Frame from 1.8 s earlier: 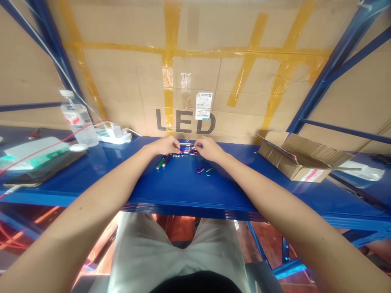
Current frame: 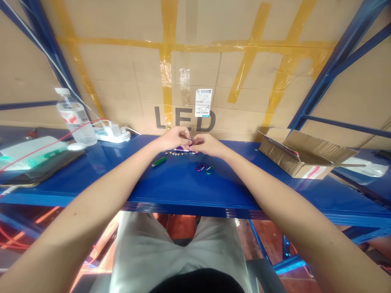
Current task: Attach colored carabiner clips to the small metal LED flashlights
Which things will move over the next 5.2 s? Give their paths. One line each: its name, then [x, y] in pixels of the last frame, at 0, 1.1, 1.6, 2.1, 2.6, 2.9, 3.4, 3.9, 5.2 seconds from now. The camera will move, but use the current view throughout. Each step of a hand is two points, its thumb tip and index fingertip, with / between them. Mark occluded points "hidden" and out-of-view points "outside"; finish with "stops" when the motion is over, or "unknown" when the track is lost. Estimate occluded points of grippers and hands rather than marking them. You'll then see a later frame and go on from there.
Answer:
purple metal LED flashlight: [189, 142] [185, 149] [185, 149] [185, 149] [184, 140] [186, 142] [188, 141] [187, 141] [185, 148]
left hand: [191, 143]/[188, 139] [187, 155]/[189, 156] [186, 157]/[187, 157] [188, 157]/[189, 156] [189, 145]/[191, 145] [192, 143]/[195, 145] [194, 143]/[197, 145] [192, 142]/[194, 142] [180, 153]/[184, 152]
right hand: [190, 149]/[191, 147] [196, 149]/[197, 148] [196, 149]/[197, 149] [196, 150]/[196, 148] [197, 149]/[196, 148] [197, 149]/[194, 147] [198, 147]/[195, 146] [196, 145]/[195, 145] [190, 157]/[192, 152]

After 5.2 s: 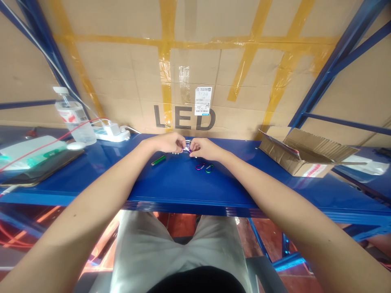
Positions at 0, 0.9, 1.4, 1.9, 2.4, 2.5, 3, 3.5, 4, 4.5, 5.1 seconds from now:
purple metal LED flashlight: [185, 147] [189, 151] [192, 151] [192, 151] [192, 151] [192, 151] [193, 152] [195, 153] [197, 153] [197, 148] [199, 151]
left hand: [180, 152]/[184, 151] [187, 157]/[190, 156] [186, 156]/[189, 155] [188, 154]/[191, 153] [188, 155]/[191, 153] [188, 155]/[191, 153] [189, 155]/[192, 153] [193, 156]/[195, 154] [194, 156]/[197, 154] [191, 152]/[193, 151] [187, 159]/[191, 159]
right hand: [190, 155]/[192, 151] [195, 154]/[193, 155] [200, 155]/[197, 154] [200, 154]/[197, 153] [199, 155]/[197, 153] [199, 154]/[197, 153] [201, 155]/[198, 154] [200, 155]/[198, 154] [200, 155]/[194, 153] [200, 148]/[195, 150] [203, 153]/[198, 151]

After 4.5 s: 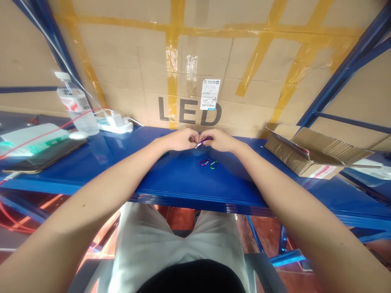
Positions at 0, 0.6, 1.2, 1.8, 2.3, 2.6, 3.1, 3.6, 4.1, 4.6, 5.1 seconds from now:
purple metal LED flashlight: [201, 143] [203, 146] [204, 144] [206, 145] [207, 147] [207, 147] [208, 146] [205, 145] [208, 142] stops
left hand: [195, 147]/[197, 146] [191, 154]/[194, 154] [193, 145]/[195, 143] [208, 148]/[206, 151] [207, 149]/[206, 152] [207, 150]/[207, 152] [204, 150]/[206, 150] [202, 150]/[204, 146] [205, 142]/[205, 145] [207, 142]/[210, 144] [209, 145]/[209, 147]
right hand: [204, 144]/[199, 145] [207, 148]/[202, 147] [206, 148]/[202, 144] [205, 151]/[201, 147] [207, 151]/[200, 147] [207, 152]/[201, 148] [209, 149]/[202, 148] [208, 146]/[203, 145] [209, 145]/[207, 141] [211, 145]/[208, 141] [211, 147]/[210, 143]

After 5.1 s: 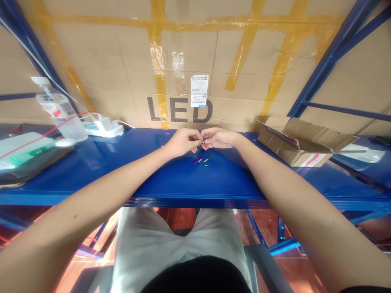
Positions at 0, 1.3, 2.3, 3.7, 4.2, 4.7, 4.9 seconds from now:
left hand: [201, 142]/[202, 144] [196, 150]/[198, 146] [194, 150]/[196, 155] [204, 144]/[205, 142] stops

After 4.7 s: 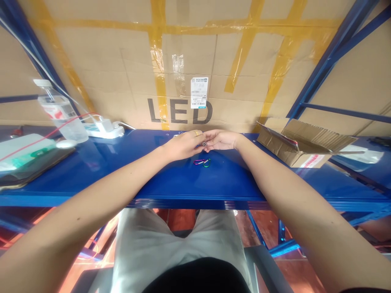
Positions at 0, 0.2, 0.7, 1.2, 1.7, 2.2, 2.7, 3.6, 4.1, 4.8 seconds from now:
purple metal LED flashlight: [205, 144] [204, 143] [200, 138] [188, 146] [187, 147] [188, 146] [190, 147] [195, 145] [196, 143] [192, 145]
left hand: [203, 147]/[206, 143] [203, 146]/[206, 144] [198, 137]/[199, 138] [185, 137]/[191, 139] [178, 135]/[182, 136] [174, 149]/[178, 149] [176, 149]/[178, 149] [184, 147]/[185, 147] [197, 145]/[198, 148] [197, 146]/[199, 148]
right hand: [206, 146]/[201, 140] [207, 146]/[201, 140] [202, 141]/[195, 134] [188, 150]/[183, 140] [189, 153]/[187, 148] [190, 153]/[189, 147] [193, 154]/[189, 150] [197, 150]/[194, 145] stops

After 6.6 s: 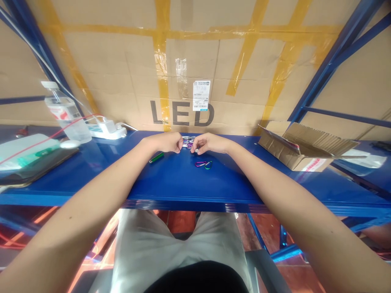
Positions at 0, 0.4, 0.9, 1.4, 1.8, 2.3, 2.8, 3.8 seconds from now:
purple metal LED flashlight: [182, 144] [188, 145] [192, 142] [192, 143] [192, 143] [192, 143] [188, 135] [191, 139]
left hand: [177, 152]/[179, 152] [179, 151]/[182, 154] [193, 145]/[195, 142] [197, 145]/[205, 143] [197, 144]/[203, 143] [196, 148]/[196, 148] [191, 132]/[191, 132] [196, 142]/[193, 142]
right hand: [198, 155]/[194, 151] [199, 153]/[195, 148] [199, 151]/[196, 146] [200, 151]/[194, 145] [200, 151]/[194, 145] [198, 151]/[195, 142] [208, 135]/[207, 133] [198, 136]/[197, 138]

